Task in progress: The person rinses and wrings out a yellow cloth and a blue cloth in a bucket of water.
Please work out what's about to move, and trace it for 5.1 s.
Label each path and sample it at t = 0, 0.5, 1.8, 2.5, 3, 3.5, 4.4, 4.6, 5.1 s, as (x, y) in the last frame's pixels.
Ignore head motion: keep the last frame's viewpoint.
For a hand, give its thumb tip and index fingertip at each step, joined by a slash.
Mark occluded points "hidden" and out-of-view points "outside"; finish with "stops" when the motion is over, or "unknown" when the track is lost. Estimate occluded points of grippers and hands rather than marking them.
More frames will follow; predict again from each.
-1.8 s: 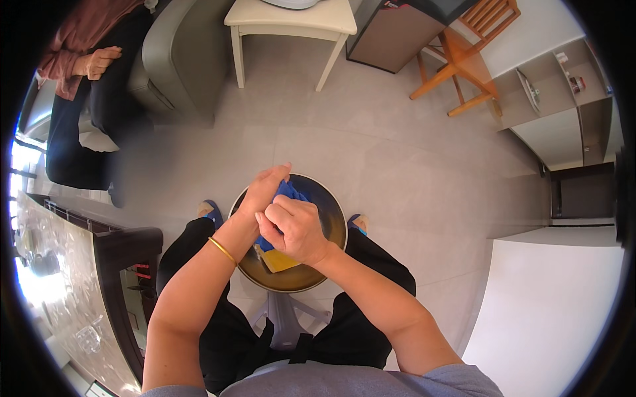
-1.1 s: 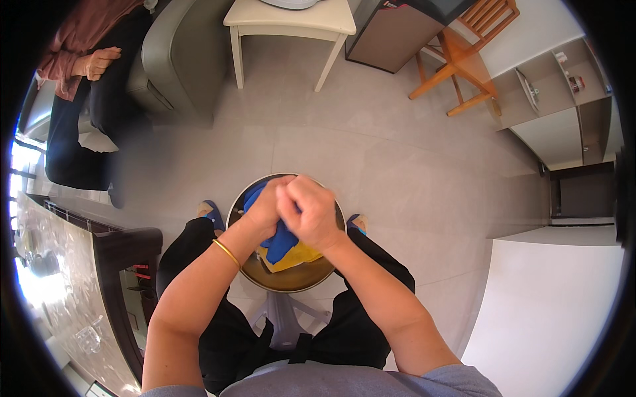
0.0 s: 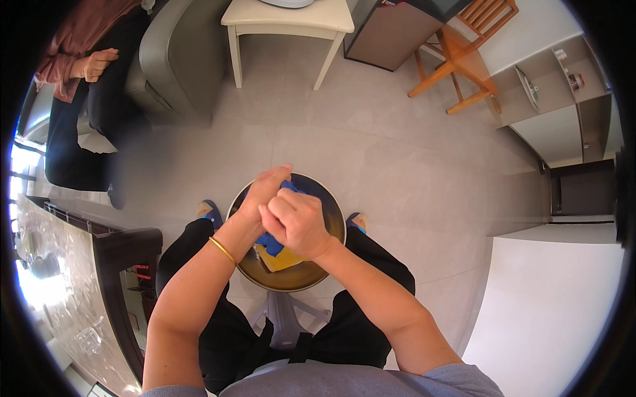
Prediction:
blue cloth: (270, 241) (287, 230) (271, 240) (288, 225) (271, 206) (270, 217) (269, 204) (271, 220) (284, 279)
yellow cloth: (282, 259) (282, 259) (282, 259) (282, 259) (282, 259) (282, 259) (338, 170) (345, 149) (338, 144)
left hand: (288, 164)/(289, 177) (310, 189)/(317, 198) (288, 164)/(293, 178) (306, 184)/(316, 194) (320, 242)/(329, 229) (270, 192)/(270, 182) (277, 197)/(274, 189) (323, 266)/(320, 256) (255, 133)/(257, 135)
right hand: (263, 207)/(283, 217) (307, 163)/(319, 178) (267, 200)/(285, 212) (315, 159)/(322, 169) (335, 144)/(333, 155) (317, 208)/(315, 210) (369, 144)/(357, 146) (394, 133)/(372, 128) (372, 137)/(355, 129)

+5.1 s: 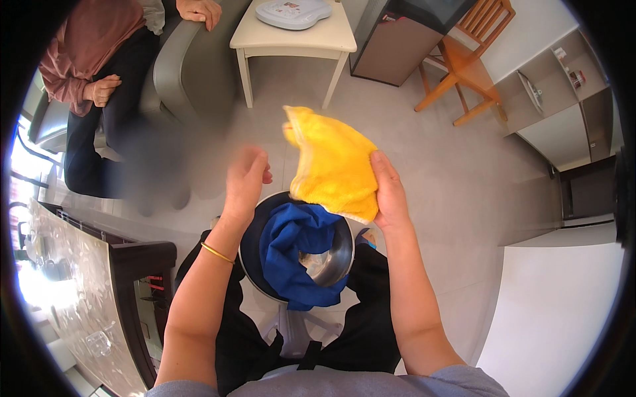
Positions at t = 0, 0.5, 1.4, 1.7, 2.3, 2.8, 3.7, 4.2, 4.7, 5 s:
yellow cloth: (333, 167) (299, 230) (276, 215) (315, 235) (301, 240) (291, 239) (283, 241) (275, 214) (274, 216) (289, 242)
left hand: (264, 154)/(266, 156) (306, 186)/(301, 153) (294, 178)/(302, 192) (312, 183)/(333, 194) (314, 186)/(330, 198) (305, 180)/(320, 196) (293, 176)/(307, 189) (281, 181)/(289, 192) (283, 177)/(286, 194) (303, 188)/(317, 199)
right hand: (373, 155)/(358, 148) (322, 226)/(310, 191) (259, 242)/(272, 236) (332, 169)/(339, 180) (318, 178)/(323, 181) (319, 179)/(324, 175) (296, 199)/(294, 191) (265, 230)/(262, 224) (258, 238)/(253, 232) (319, 172)/(319, 166)

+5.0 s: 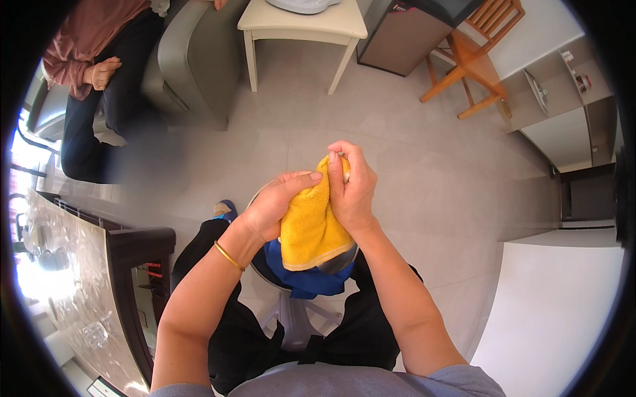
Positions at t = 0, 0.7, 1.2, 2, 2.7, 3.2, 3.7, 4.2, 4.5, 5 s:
yellow cloth: (312, 223) (292, 193) (289, 223) (318, 219) (313, 164) (305, 204) (309, 205) (307, 205) (289, 208) (292, 186)
left hand: (314, 170)/(328, 183) (293, 157)/(294, 175) (286, 156)/(298, 173) (331, 191)/(331, 182) (286, 143)/(295, 140) (294, 160)/(308, 167) (295, 162)/(312, 168) (299, 158)/(314, 170) (292, 162)/(303, 176) (290, 157)/(297, 174)
right hand: (331, 155)/(331, 149) (271, 218)/(269, 209) (284, 199)/(284, 188) (337, 145)/(341, 142) (340, 146)/(342, 136) (308, 174)/(315, 179) (313, 167)/(323, 174) (310, 168)/(321, 175) (281, 196)/(295, 201) (272, 208)/(286, 211)

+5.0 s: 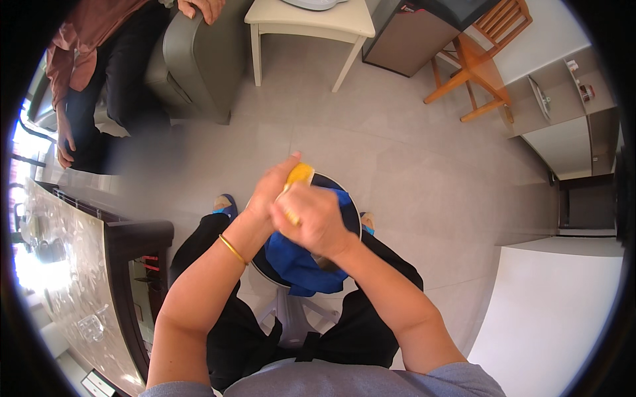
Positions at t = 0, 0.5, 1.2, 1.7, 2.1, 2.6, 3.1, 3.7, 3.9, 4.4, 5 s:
yellow cloth: (297, 183) (310, 201) (299, 180) (301, 180) (302, 206) (299, 207) (301, 207) (310, 229) (309, 249) (300, 245) (323, 198)
left hand: (295, 153)/(302, 171) (303, 151)/(317, 165) (294, 158)/(304, 171) (295, 153)/(306, 169) (302, 159)/(314, 163) (299, 158)/(312, 165) (300, 158)/(313, 164) (296, 144)/(303, 164) (284, 135)/(303, 150) (280, 133)/(302, 146) (331, 178)/(333, 178)
right hand: (276, 204)/(291, 208) (311, 166)/(320, 171) (271, 210)/(287, 214) (273, 211)/(285, 212) (307, 168)/(317, 174) (302, 171)/(313, 176) (303, 171)/(313, 175) (301, 215)/(296, 203) (296, 247)/(288, 242) (286, 239)/(282, 231) (352, 147)/(350, 143)

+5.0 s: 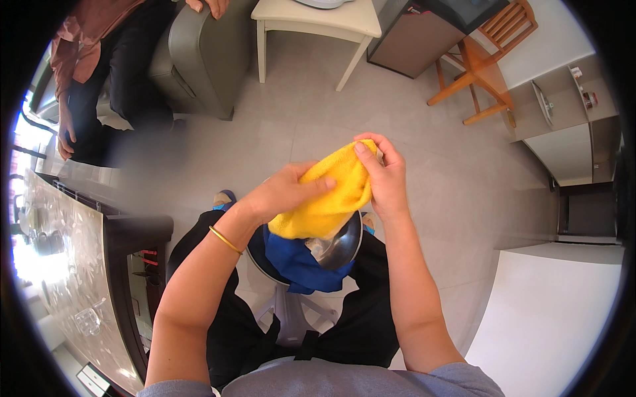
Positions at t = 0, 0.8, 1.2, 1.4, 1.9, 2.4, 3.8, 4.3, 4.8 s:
yellow cloth: (326, 197) (316, 217) (303, 230) (318, 220) (318, 222) (320, 221) (293, 200) (296, 210) (310, 213)
left hand: (335, 176)/(337, 176) (320, 175)/(333, 186) (314, 176)/(321, 185) (327, 181)/(338, 192) (326, 181)/(335, 189) (328, 180)/(339, 188) (306, 165)/(311, 176) (302, 159)/(308, 171) (314, 166)/(325, 177)
right hand: (357, 146)/(355, 142) (333, 154)/(334, 159) (304, 181)/(309, 181) (332, 157)/(335, 163) (326, 166)/(334, 171) (335, 160)/(341, 171) (284, 206)/(300, 211) (294, 192)/(309, 201) (325, 163)/(334, 175)

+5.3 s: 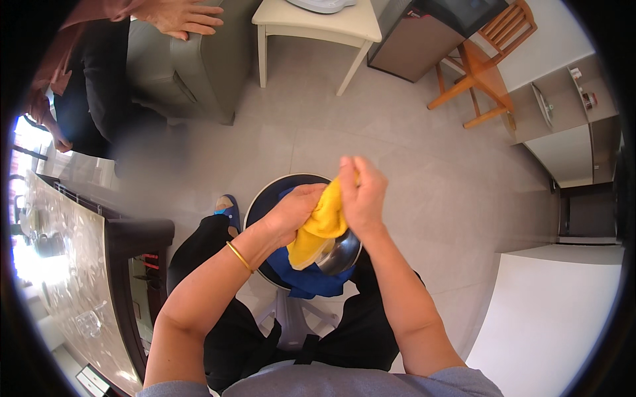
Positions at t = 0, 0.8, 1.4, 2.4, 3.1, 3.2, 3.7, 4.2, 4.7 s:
yellow cloth: (319, 224) (314, 219) (320, 223) (293, 205) (295, 208) (295, 239) (302, 211) (322, 224) (304, 243)
left hand: (326, 186)/(335, 196) (316, 171)/(326, 182) (325, 184)/(335, 194) (302, 164)/(305, 179) (301, 163)/(306, 177) (309, 170)/(315, 183) (304, 156)/(313, 173) (328, 180)/(343, 192) (316, 181)/(328, 194)
right hand: (337, 164)/(346, 178) (330, 166)/(342, 179) (341, 161)/(350, 176) (283, 208)/(302, 214) (287, 205)/(304, 214) (288, 204)/(305, 213) (313, 179)/(327, 190) (343, 159)/(352, 171) (311, 181)/(325, 193)

